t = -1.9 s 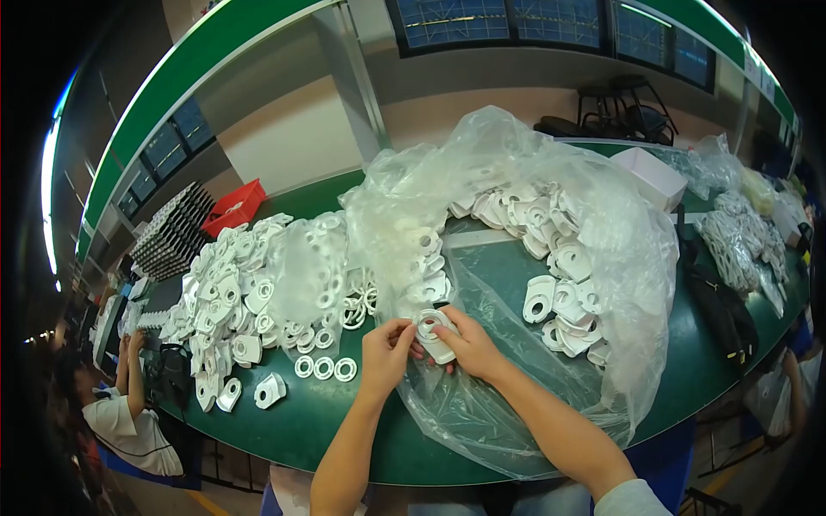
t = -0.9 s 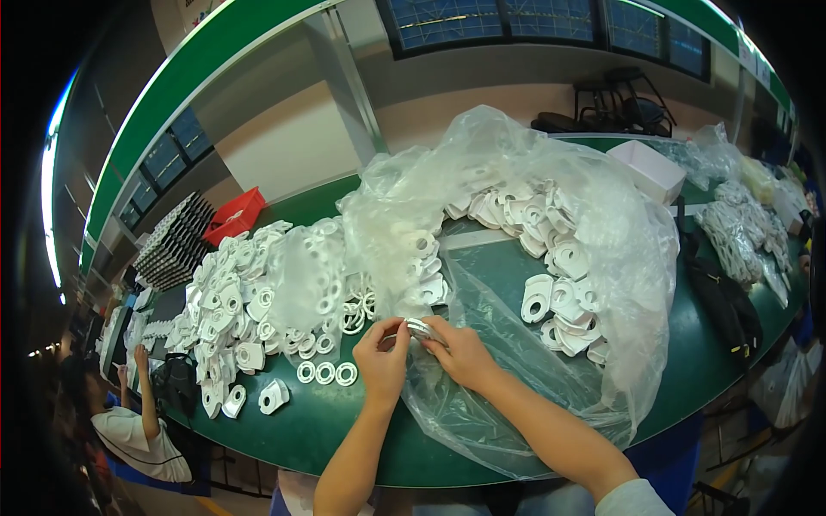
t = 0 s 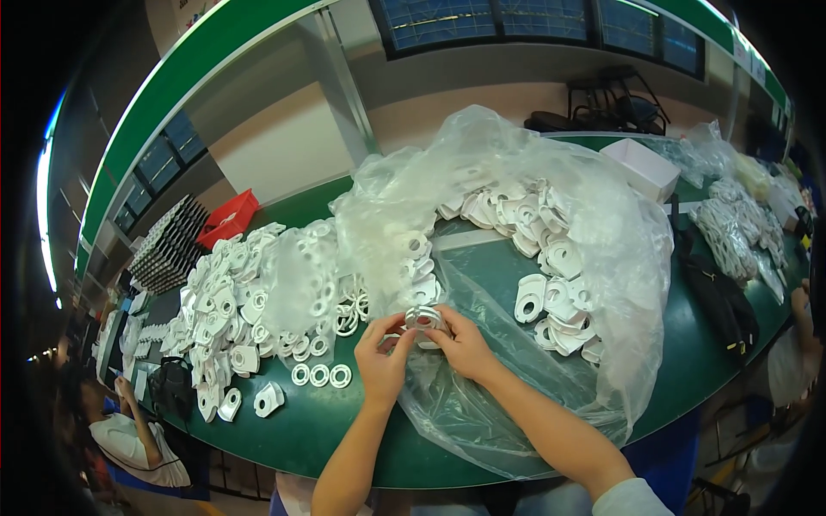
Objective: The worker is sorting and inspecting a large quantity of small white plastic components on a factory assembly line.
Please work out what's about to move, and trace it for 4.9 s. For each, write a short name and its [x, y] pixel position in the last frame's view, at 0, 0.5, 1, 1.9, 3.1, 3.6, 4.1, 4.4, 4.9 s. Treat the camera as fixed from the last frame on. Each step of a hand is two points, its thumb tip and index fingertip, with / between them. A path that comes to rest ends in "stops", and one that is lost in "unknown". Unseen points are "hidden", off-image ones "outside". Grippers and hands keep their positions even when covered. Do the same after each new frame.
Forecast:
white plastic plate with round hole: [427, 330] [426, 338] [427, 341] [423, 358] [419, 345] [431, 334] [433, 333] [417, 333] [206, 321]
thin white ring gasket: [422, 317] [419, 324] [419, 324] [413, 338] [417, 336] [422, 328] [424, 327] [409, 323] [205, 314]
left hand: [409, 331]/[405, 317] [404, 331]/[405, 325] [403, 334]/[402, 323] [405, 340]/[404, 339] [407, 345]/[407, 334] [424, 345]/[417, 317] [429, 345]/[418, 314] [403, 334]/[403, 324] [200, 335]/[194, 330]
right hand: [429, 331]/[426, 315] [426, 339]/[418, 324] [430, 323]/[421, 327] [418, 337]/[422, 348] [423, 350]/[418, 337] [439, 341]/[428, 322] [437, 340]/[429, 319] [432, 337]/[423, 318] [428, 335]/[420, 332]

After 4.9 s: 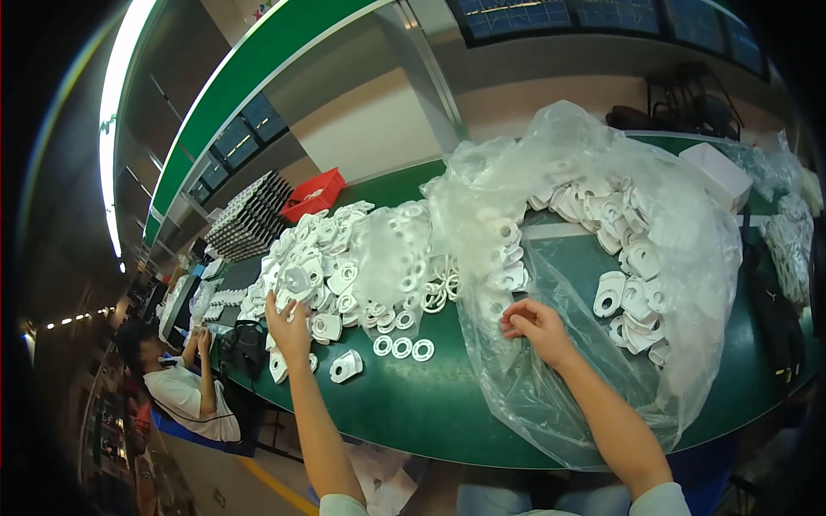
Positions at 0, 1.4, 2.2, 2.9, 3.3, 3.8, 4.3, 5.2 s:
white plastic plate with round hole: [609, 294] [531, 313] [532, 329] [530, 322] [533, 325] [529, 323] stops
white plastic round insert: hidden [464, 302] [519, 316] [510, 309] [518, 315] [516, 314] stops
thin white ring gasket: hidden hidden hidden hidden hidden [431, 290] [473, 316] [511, 309]
left hand: [288, 298]/[282, 293] [463, 319]/[462, 312] [505, 336]/[516, 324] [431, 296]/[428, 279] [443, 299]/[436, 290] [424, 289]/[421, 286] [477, 306]/[478, 297] [501, 304]/[498, 315]
right hand: [514, 318]/[507, 314] [542, 294]/[543, 293] [524, 311]/[517, 308] [512, 313]/[507, 303] [520, 317]/[515, 305] [522, 315]/[518, 304] [527, 304]/[520, 301] [530, 307]/[519, 297]

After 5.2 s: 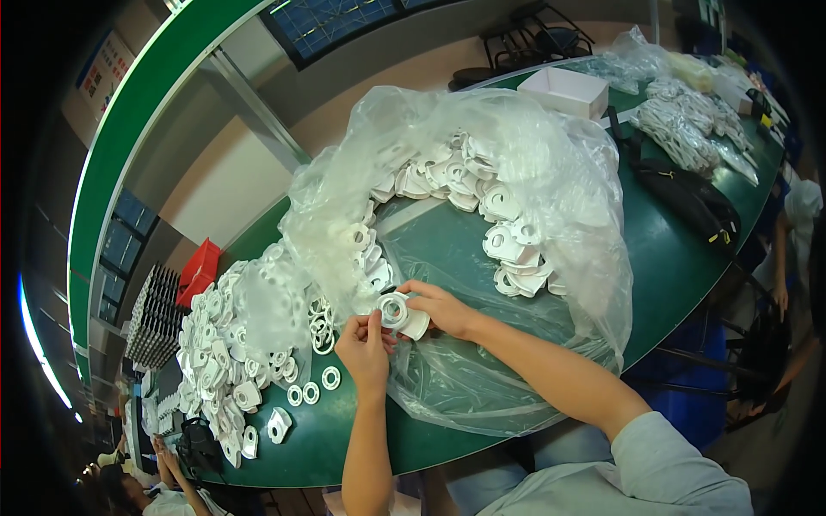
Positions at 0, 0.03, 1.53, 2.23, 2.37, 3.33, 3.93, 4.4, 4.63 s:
white plastic plate with round hole: [404, 316] [404, 316] [390, 315] [401, 318] [404, 316] [412, 318] [416, 335] [394, 321] [390, 318]
white plastic round insert: [392, 310] [392, 309] [381, 308] [390, 313] [393, 311] [403, 312] [406, 332] hidden hidden
left hand: [375, 311]/[380, 323] [376, 311]/[380, 322] [360, 316]/[364, 308] [378, 320]/[377, 309] [380, 320]/[379, 309] [388, 323]/[387, 312] [391, 325]/[391, 320] [382, 328]/[376, 317] [380, 337]/[374, 325]
right hand: [406, 301]/[392, 296] [405, 300]/[392, 296] [387, 321]/[378, 305] [402, 321]/[390, 304] [404, 319]/[392, 302] [403, 308]/[397, 309] [402, 317]/[404, 323] [399, 321]/[390, 309] [402, 332]/[386, 324]

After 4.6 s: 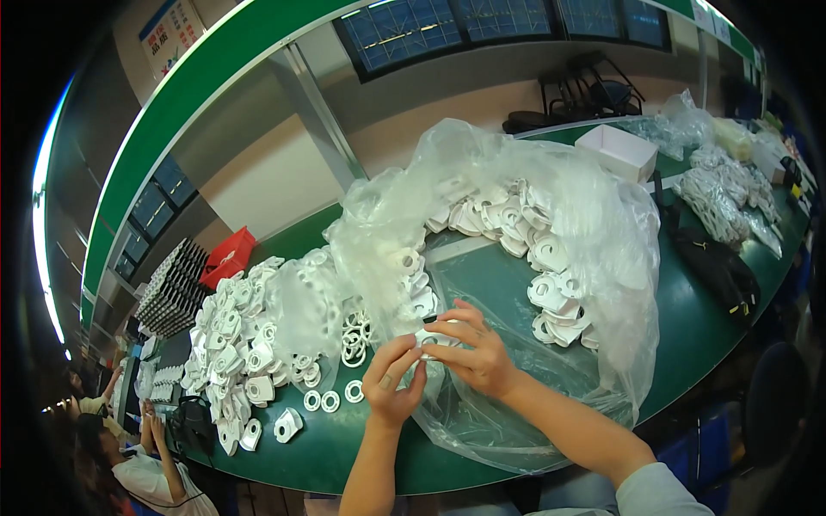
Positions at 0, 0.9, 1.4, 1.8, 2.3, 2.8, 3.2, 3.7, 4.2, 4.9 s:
white plastic plate with round hole: [432, 343] [434, 361] [440, 345] [429, 344] [220, 369] hidden hidden hidden hidden hidden
white plastic round insert: hidden [426, 353] [432, 338] [424, 334] [216, 366] hidden hidden hidden hidden hidden
thin white ring gasket: [423, 338] [423, 351] [432, 338] [424, 334] [216, 366] hidden hidden hidden hidden hidden
white plastic plate with round hole: hidden hidden hidden hidden hidden hidden [490, 226] [438, 270] [441, 333] [455, 347]
white plastic round insert: hidden hidden hidden hidden hidden hidden hidden [278, 374] [403, 324] [439, 344]
left hand: [418, 359]/[416, 346] [417, 345]/[415, 341] [438, 355]/[434, 335] [416, 351]/[405, 328] [225, 372]/[212, 366] [323, 362]/[318, 362] [326, 357]/[320, 356] [284, 357]/[278, 356] [407, 344]/[402, 335] [429, 361]/[432, 353]
right hand: [440, 358]/[428, 348] [443, 349]/[433, 341] [446, 347]/[441, 329] [450, 343]/[444, 326] [455, 347]/[447, 345] [448, 344]/[440, 340] [484, 244]/[489, 236] [458, 290]/[457, 284] [461, 339]/[455, 337] [469, 324]/[450, 330]

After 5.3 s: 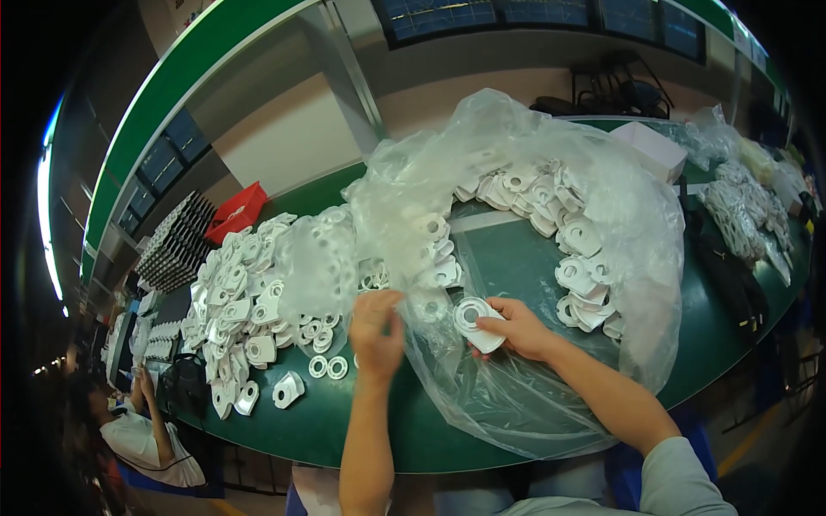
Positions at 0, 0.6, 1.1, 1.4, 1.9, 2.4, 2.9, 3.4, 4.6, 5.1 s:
white plastic plate with round hole: [479, 324] [479, 325] [480, 323] [479, 324] [460, 316] [452, 329] [450, 325] [454, 325] [461, 330] [461, 330]
white plastic round insert: [470, 315] [469, 315] [471, 313] [470, 314] [453, 307] [445, 320] [443, 315] [447, 314] [455, 320] [456, 319]
thin white ring gasket: hidden hidden [356, 325] [335, 318] [373, 304] [423, 299] [443, 312] [446, 312] [454, 313] [454, 315]
left hand: [393, 315]/[398, 301] [356, 308]/[352, 309] [350, 308]/[354, 311] [343, 309]/[339, 296] [380, 307]/[374, 290] [424, 320]/[428, 305] [437, 334]/[451, 320] [437, 342]/[454, 325] [439, 323]/[441, 315] [435, 323]/[441, 318]
right hand: [479, 322]/[468, 317] [479, 316]/[467, 317] [481, 313]/[471, 316] [481, 314]/[471, 316] [465, 310]/[452, 311] [458, 332]/[443, 322] [457, 327]/[443, 317] [459, 331]/[445, 318] [463, 317]/[449, 317] [462, 317]/[452, 324]

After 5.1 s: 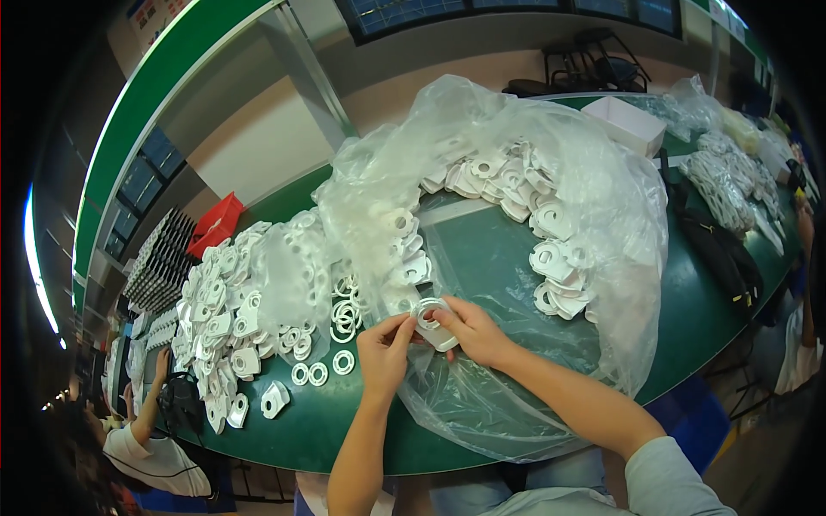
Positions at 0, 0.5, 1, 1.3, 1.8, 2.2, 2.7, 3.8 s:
white plastic plate with round hole: [436, 326] [436, 338] [439, 335] [435, 342] [218, 321] hidden hidden hidden
white plastic round insert: [430, 315] [428, 328] [430, 327] [424, 334] [214, 323] hidden hidden hidden
thin white ring gasket: [429, 311] [428, 321] [429, 325] [423, 333] [214, 323] hidden hidden hidden
bunch of white plastic plates: [506, 178] [506, 178] [506, 178] [506, 178] [506, 178] [506, 178] [516, 177] [485, 219]
left hand: [410, 320]/[416, 315] [416, 327]/[418, 312] [430, 332]/[427, 310] [413, 333]/[413, 319] [209, 337]/[207, 329] [304, 347]/[295, 343] [311, 345]/[303, 343] [312, 341]/[305, 340]
right hand: [435, 313]/[427, 320] [432, 321]/[429, 334] [444, 302]/[434, 323] [440, 308]/[429, 324] [436, 322]/[430, 337] [436, 320]/[435, 319] [538, 193]/[538, 181] [479, 196]/[473, 181]

